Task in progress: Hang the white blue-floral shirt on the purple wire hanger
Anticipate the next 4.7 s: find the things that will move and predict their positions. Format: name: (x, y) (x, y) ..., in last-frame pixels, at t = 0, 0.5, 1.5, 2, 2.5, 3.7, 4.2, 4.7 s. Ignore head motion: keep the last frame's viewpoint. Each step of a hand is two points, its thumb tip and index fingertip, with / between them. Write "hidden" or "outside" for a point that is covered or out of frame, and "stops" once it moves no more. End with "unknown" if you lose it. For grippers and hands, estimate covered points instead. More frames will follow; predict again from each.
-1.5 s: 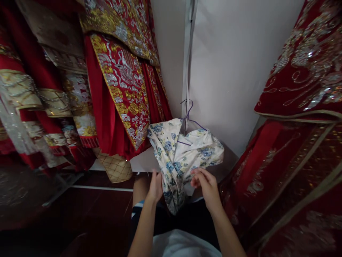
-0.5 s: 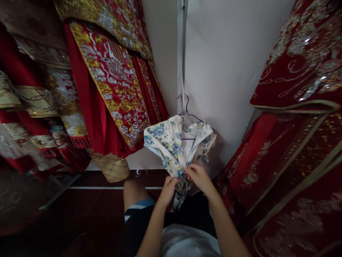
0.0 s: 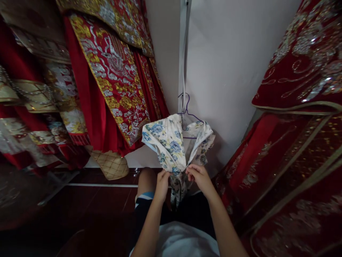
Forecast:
white blue-floral shirt: (178, 151) (180, 151) (186, 153) (181, 148) (189, 153) (191, 172) (170, 165) (177, 160)
left hand: (169, 172)/(171, 171) (183, 171)/(184, 172) (190, 123)/(191, 124) (145, 122)/(147, 122) (164, 160)/(162, 161) unknown
right hand: (187, 168)/(187, 174) (184, 168)/(184, 175) (192, 125)/(191, 129) (188, 147)/(188, 152) (200, 157)/(201, 159) (197, 147)/(199, 145) (184, 131)/(189, 138) (194, 137)/(199, 145)

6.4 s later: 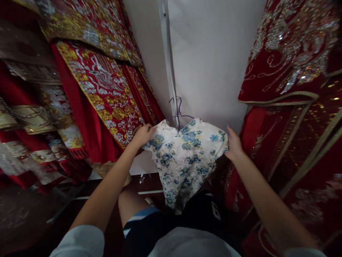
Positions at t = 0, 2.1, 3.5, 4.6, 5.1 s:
white blue-floral shirt: (183, 157) (173, 159) (174, 155) (178, 154) (175, 155)
purple wire hanger: (181, 121) (174, 127) stops
left hand: (156, 127)/(154, 130) (170, 184)/(168, 172) (182, 180)/(182, 185) (174, 127)/(174, 129) (139, 143)/(142, 144)
right hand: (223, 126)/(214, 131) (180, 167)/(185, 177) (179, 151)/(180, 155) (180, 134)/(182, 138) (179, 155)/(180, 159)

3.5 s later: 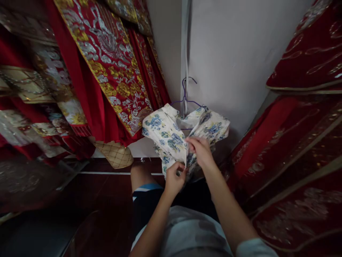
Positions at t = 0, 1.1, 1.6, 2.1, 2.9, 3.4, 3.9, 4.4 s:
white blue-floral shirt: (181, 141) (185, 141) (180, 141) (188, 138) (185, 171) (197, 159) (177, 150) (183, 149)
left hand: (186, 167)/(185, 171) (185, 111)/(184, 113) (142, 126)/(146, 128) (165, 145)/(166, 146) (180, 143)/(181, 144) (179, 165)/(172, 173) (159, 147)/(156, 153) (162, 132)/(163, 135)
right hand: (187, 137)/(187, 142) (189, 120)/(190, 125) (184, 142)/(185, 146) (195, 144)/(195, 148) unknown

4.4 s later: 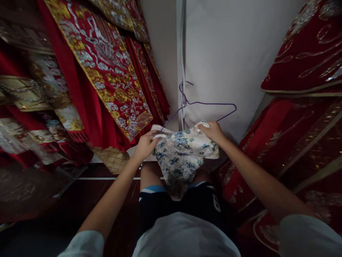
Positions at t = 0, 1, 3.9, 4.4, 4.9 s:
white blue-floral shirt: (182, 154) (187, 146) (181, 140) stops
purple wire hanger: (190, 116) (185, 110) (190, 103) (188, 109) (187, 114)
left hand: (160, 137)/(162, 140) (160, 112)/(161, 111) (179, 197)/(175, 185) unknown
right hand: (198, 126)/(202, 132) (218, 123)/(217, 119) (176, 207)/(168, 196) (193, 178)/(190, 174) (186, 149)/(186, 148)

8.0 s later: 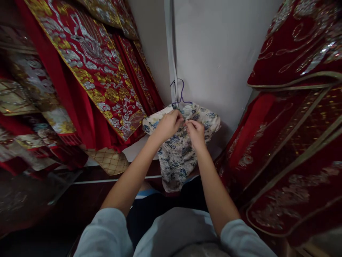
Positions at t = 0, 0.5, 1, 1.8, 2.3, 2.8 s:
white blue-floral shirt: (180, 143) (177, 140) (184, 147) (180, 173) (176, 154) (181, 150)
left hand: (181, 119)/(183, 119) (147, 103)/(149, 105) (156, 147)/(157, 148) (171, 158)/(174, 161) (156, 159)/(153, 164) (150, 132)/(149, 138)
right hand: (186, 121)/(183, 126) (185, 134)/(183, 138) (193, 143)/(193, 147) (177, 157)/(175, 156) (183, 121)/(184, 123) (195, 124)/(201, 130)

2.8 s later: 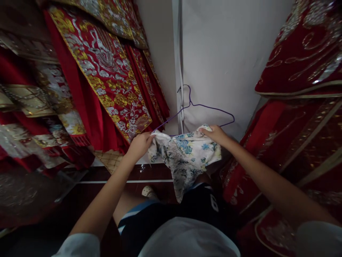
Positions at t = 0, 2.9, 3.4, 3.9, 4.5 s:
white blue-floral shirt: (185, 156) hidden hidden (176, 151) (177, 149)
purple wire hanger: (192, 119) hidden hidden (181, 119) (181, 119)
right hand: (200, 130)/(206, 136) (200, 217)/(184, 193) (192, 163)/(192, 167) (183, 160)/(184, 171) (184, 163)/(184, 170)

